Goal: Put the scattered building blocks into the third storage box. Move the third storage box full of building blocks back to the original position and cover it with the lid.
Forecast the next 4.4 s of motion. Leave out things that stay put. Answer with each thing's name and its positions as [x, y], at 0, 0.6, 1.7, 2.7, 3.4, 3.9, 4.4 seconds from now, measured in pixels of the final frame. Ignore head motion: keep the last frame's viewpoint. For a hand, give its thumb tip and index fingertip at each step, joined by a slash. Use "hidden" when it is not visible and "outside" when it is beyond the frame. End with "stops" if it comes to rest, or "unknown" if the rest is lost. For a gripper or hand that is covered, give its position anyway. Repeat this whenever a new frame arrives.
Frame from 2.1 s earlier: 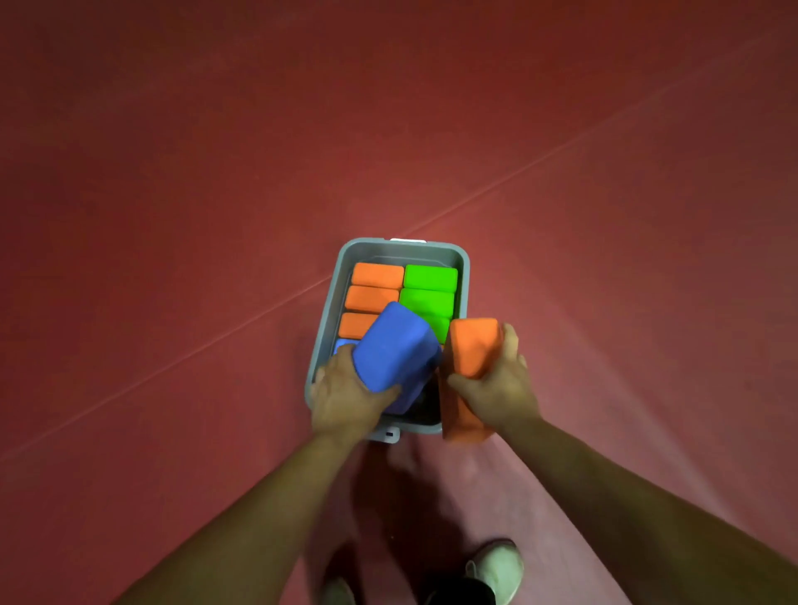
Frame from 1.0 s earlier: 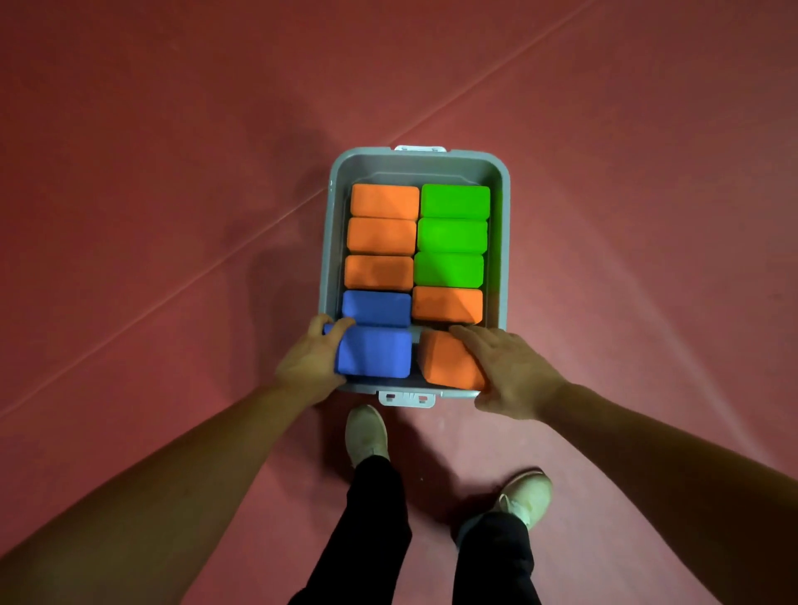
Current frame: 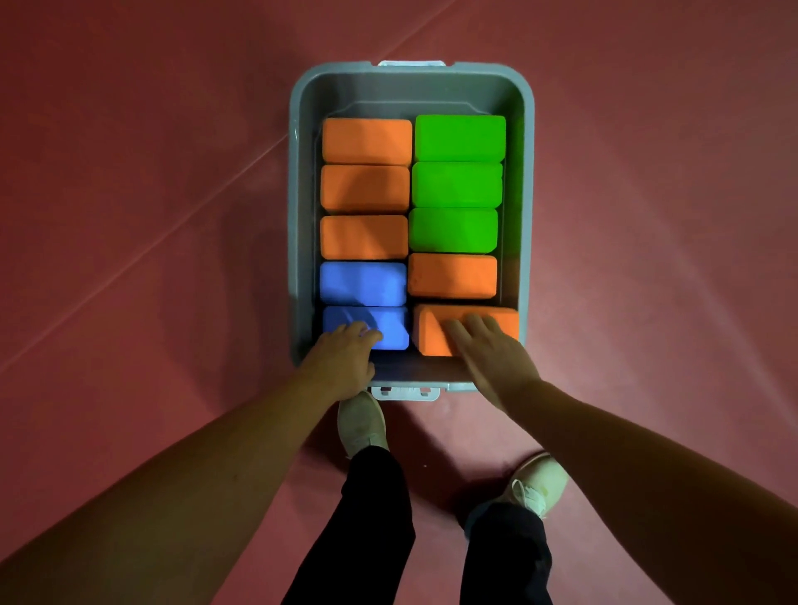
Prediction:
blue foam block: [367, 328] [368, 326] [361, 307] [344, 379] outside outside hidden
orange foam block: [464, 331] [454, 322] [466, 283] [442, 383] outside outside hidden
gray storage box: [410, 230] [410, 230] [412, 231] [390, 274] outside outside hidden
left hand: [371, 360]/[379, 330] [375, 359]/[377, 329] [388, 307]/[376, 313] [397, 444]/[396, 442] outside outside unknown
right hand: [480, 368]/[459, 337] [466, 355]/[440, 316] [468, 92]/[440, 74] [445, 100]/[421, 103] [17, 530]/[1, 531] outside unknown

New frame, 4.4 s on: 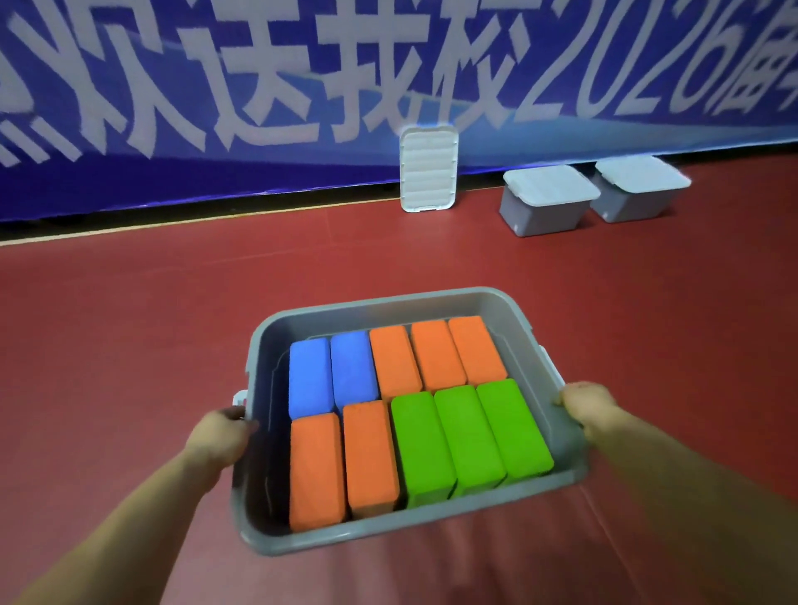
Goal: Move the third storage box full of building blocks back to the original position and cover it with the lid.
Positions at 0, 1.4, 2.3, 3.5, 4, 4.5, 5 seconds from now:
blue foam block: [311, 377] [402, 119] [413, 188] [414, 184] [414, 184] [414, 184] hidden
orange foam block: [317, 472] [404, 151] [419, 209] stops
gray storage box: [405, 418] [442, 137] [441, 193] stops
white plastic lid: [428, 168] [428, 168] [428, 168] [421, 179] [435, 178] [451, 185] [443, 223]
left hand: [252, 432]/[258, 421] [380, 136]/[382, 137] [403, 197]/[402, 198] [406, 137]/[402, 131] [424, 130]/[423, 132] [424, 139]/[419, 146] [395, 190]/[389, 194]
right hand: [555, 397]/[559, 398] [505, 134]/[507, 141] [482, 194]/[482, 193] [434, 131]/[434, 135] [431, 126]/[431, 136] [467, 135]/[463, 139] [485, 165]/[481, 175]

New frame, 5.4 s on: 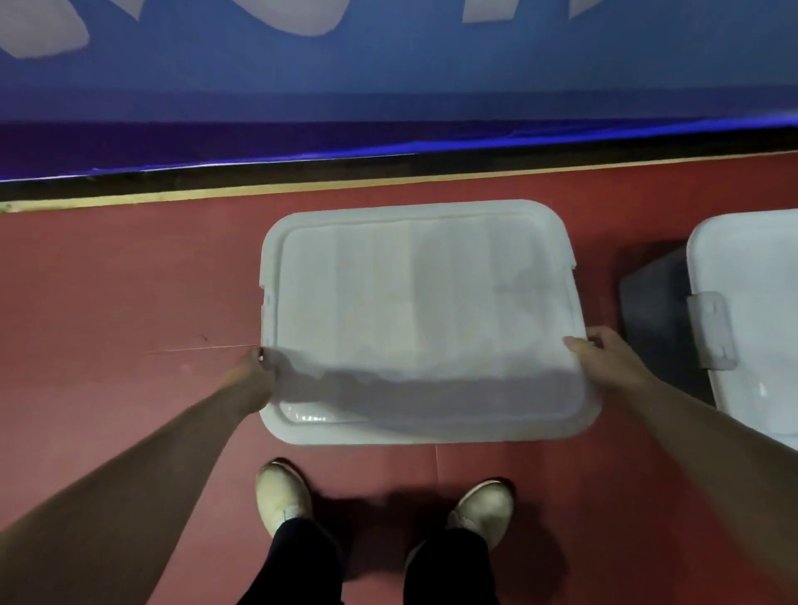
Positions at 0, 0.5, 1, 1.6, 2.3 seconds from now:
left hand: [268, 360]/[260, 356] [281, 369]/[269, 359] [288, 319]/[259, 331] [283, 327]/[276, 327] [281, 327]/[268, 325]
right hand: [562, 340]/[575, 337] [568, 352]/[572, 361] [562, 316]/[581, 320] [566, 319]/[571, 320] [573, 319]/[579, 325]

